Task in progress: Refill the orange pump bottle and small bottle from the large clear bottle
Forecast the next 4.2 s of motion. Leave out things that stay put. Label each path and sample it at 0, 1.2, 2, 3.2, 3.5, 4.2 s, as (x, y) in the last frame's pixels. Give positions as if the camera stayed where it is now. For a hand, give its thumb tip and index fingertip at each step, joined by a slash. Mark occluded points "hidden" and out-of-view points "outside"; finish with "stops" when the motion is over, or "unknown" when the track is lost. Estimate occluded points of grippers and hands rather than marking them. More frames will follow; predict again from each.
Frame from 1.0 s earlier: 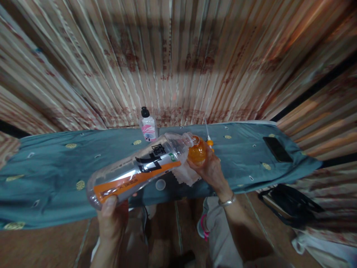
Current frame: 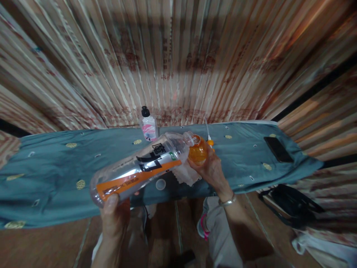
left hand: (119, 188)/(117, 174) (122, 185)/(121, 170) (124, 184)/(124, 168) (123, 185)/(126, 173) (124, 185)/(124, 170) (124, 185)/(123, 174)

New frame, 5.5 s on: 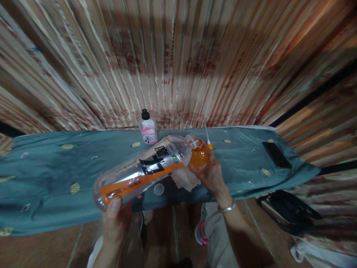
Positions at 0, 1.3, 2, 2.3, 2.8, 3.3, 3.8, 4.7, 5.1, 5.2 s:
left hand: (121, 192)/(121, 181) (121, 192)/(123, 184) (120, 193)/(121, 185) (120, 193)/(122, 186) (120, 192)/(120, 183) (121, 192)/(121, 184) (120, 192)/(118, 174) (120, 191)/(118, 175) (120, 192)/(120, 181) (120, 192)/(120, 180)

